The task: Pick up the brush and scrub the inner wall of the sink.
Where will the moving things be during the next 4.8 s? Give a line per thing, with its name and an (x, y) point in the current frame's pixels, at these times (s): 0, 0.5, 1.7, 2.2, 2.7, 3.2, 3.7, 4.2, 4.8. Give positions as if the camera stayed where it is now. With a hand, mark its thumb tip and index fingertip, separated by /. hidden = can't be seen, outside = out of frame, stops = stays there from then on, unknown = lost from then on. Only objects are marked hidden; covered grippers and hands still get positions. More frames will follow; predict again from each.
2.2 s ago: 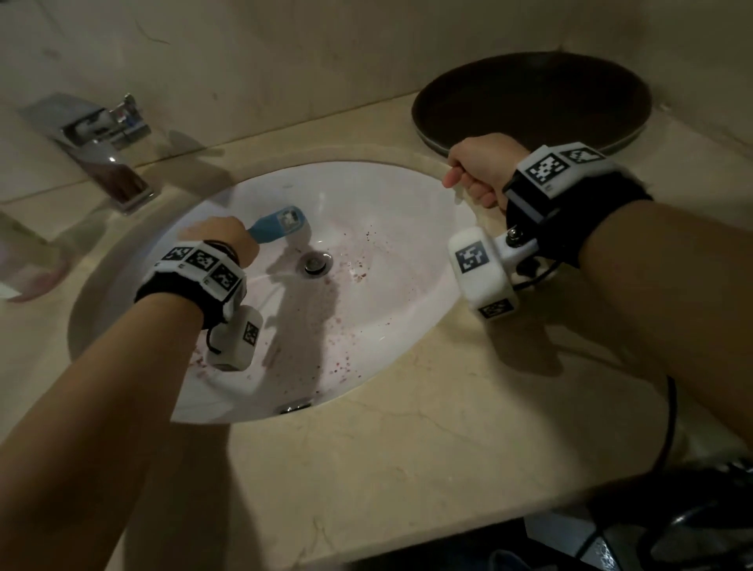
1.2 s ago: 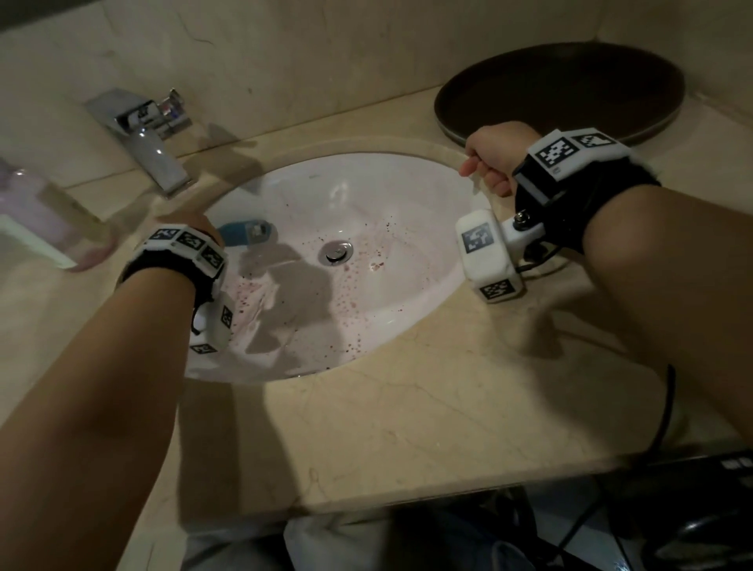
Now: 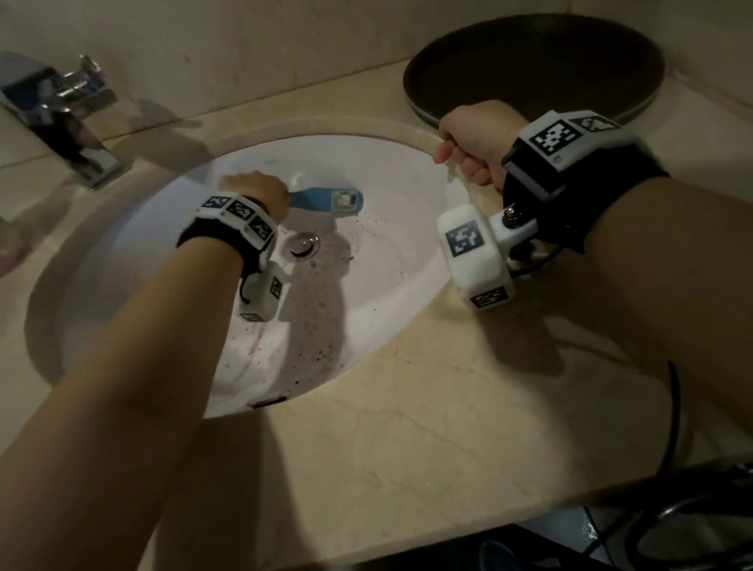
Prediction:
blue scrub brush: (318, 200) (320, 187) (373, 295) (352, 304) (355, 261) (329, 301) (324, 305) (345, 298) (124, 220)
left hand: (283, 194)/(273, 206) (278, 176)/(268, 185) (366, 284)/(309, 288) (346, 286)/(293, 291) (352, 244)/(301, 263) (325, 282)/(280, 283) (322, 283)/(278, 284) (333, 272)/(289, 280) (107, 249)/(81, 265)
right hand: (445, 134)/(437, 159) (440, 134)/(431, 157) (434, 146)/(427, 161) (435, 143)/(425, 164) (436, 141)/(425, 162) (436, 144)/(425, 165) (434, 143)/(425, 164) (437, 140)/(428, 164) (344, 118)/(339, 149)

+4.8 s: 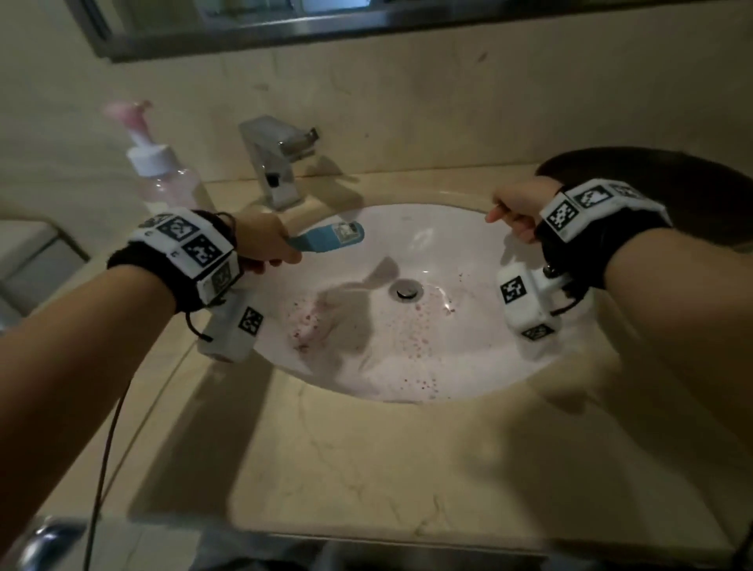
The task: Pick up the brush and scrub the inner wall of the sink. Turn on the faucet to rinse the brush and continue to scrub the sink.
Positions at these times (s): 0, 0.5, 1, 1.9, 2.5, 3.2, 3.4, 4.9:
blue scrub brush: (318, 240) (257, 257) (254, 254) (261, 254) stops
left hand: (298, 258)/(281, 264) (236, 285)/(233, 289) (236, 282)/(227, 283) (243, 282)/(243, 285) (237, 286)/(231, 281) stops
right hand: (495, 203)/(490, 224) (346, 163)/(352, 173) (314, 134)/(315, 139) (325, 135)/(327, 138) (326, 133)/(329, 139) (325, 134)/(327, 142) (328, 142)/(332, 151) (320, 135)/(323, 137)

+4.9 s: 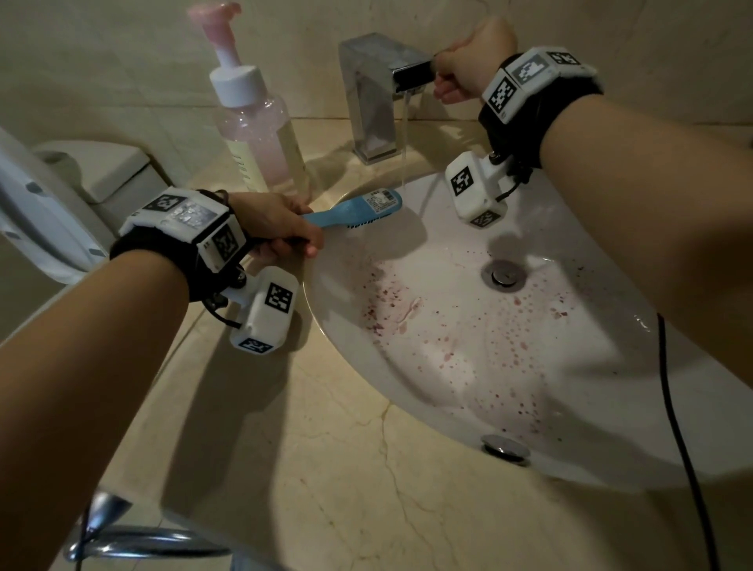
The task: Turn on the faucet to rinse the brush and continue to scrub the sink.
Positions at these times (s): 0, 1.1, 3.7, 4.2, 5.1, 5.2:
blue scrub brush: (346, 213) (347, 212) hidden (479, 225) (431, 266) (433, 262)
left hand: (315, 252)/(314, 246) (316, 253)/(312, 246) (424, 240)/(389, 186) (322, 228)/(318, 232) (307, 231)/(316, 234) (306, 220)/(309, 231)
right hand: (435, 62)/(443, 64) (434, 58)/(437, 64) (418, 200)/(430, 219) (471, 220)/(464, 239) (460, 261)/(442, 255) (462, 260)/(445, 252)

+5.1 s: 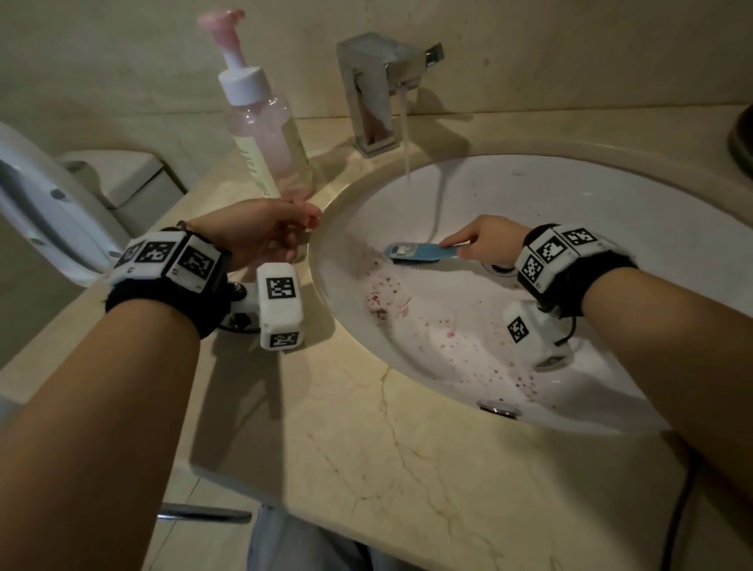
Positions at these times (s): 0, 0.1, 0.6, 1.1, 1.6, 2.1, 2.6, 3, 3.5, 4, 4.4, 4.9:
blue scrub brush: (431, 252) (432, 248) (423, 270) (424, 266) (419, 240) (400, 228) (409, 214) (428, 206) (382, 232) (391, 228) (357, 227) (363, 209)
left hand: (311, 219)/(319, 220) (310, 209)/(313, 217) (297, 209)/(309, 220) stops
right hand: (459, 245)/(441, 241) (460, 245)/(444, 239) (459, 263)/(439, 258) (457, 263)/(438, 255) (451, 237)/(429, 228) (434, 232)/(412, 216) (441, 226)/(422, 209) (461, 214)/(437, 199) (420, 232)/(395, 215) (452, 216)/(435, 223) (399, 185)/(387, 196) unknown

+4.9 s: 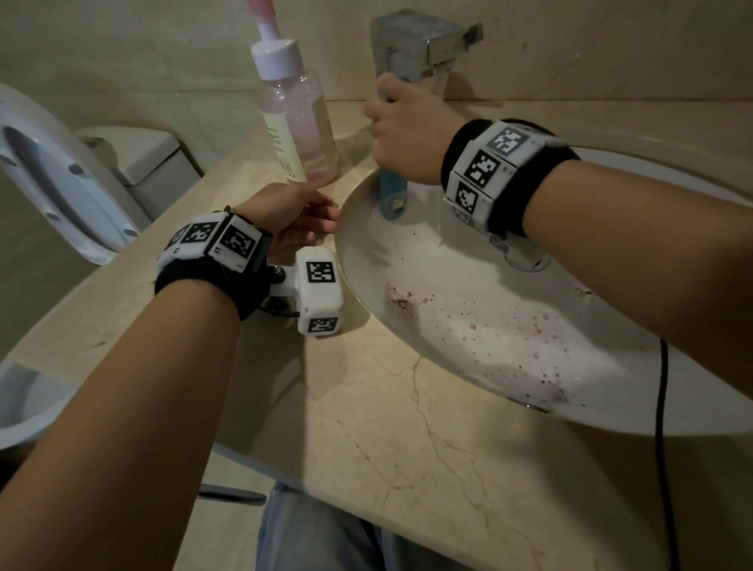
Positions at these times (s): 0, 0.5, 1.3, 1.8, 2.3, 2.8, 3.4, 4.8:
blue scrub brush: (389, 195) (396, 177) (393, 193) (391, 203) (377, 206) (399, 214) (422, 222) (474, 200)

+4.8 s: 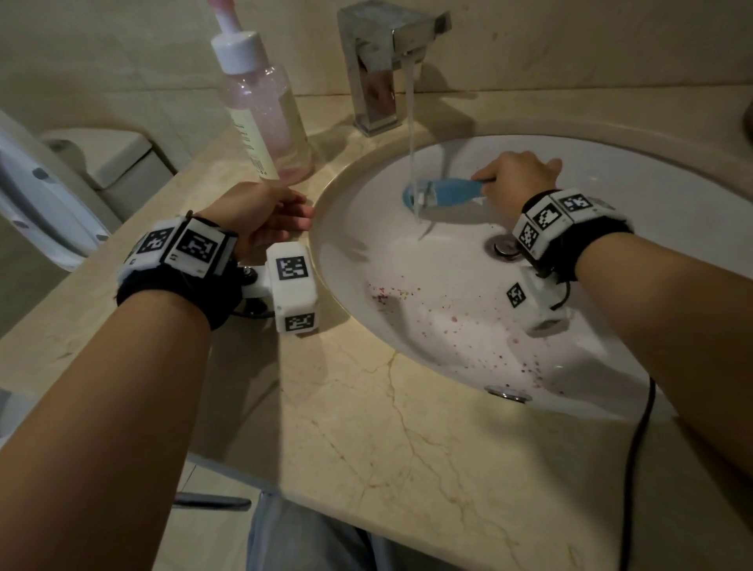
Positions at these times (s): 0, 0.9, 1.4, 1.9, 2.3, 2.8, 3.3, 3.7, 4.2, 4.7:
blue scrub brush: (452, 192) (483, 152) (489, 153) (495, 156) (508, 193) (511, 204) (529, 204) (510, 141) (458, 158) (461, 167)
right hand: (495, 182)/(472, 183) (529, 151)/(512, 148) (542, 146)/(522, 143) (549, 153)/(530, 149) (551, 192)/(527, 188) (551, 197)/(536, 201) (567, 190)/(553, 189) (551, 133)/(533, 123) (500, 147)/(482, 143) (508, 149)/(494, 136)

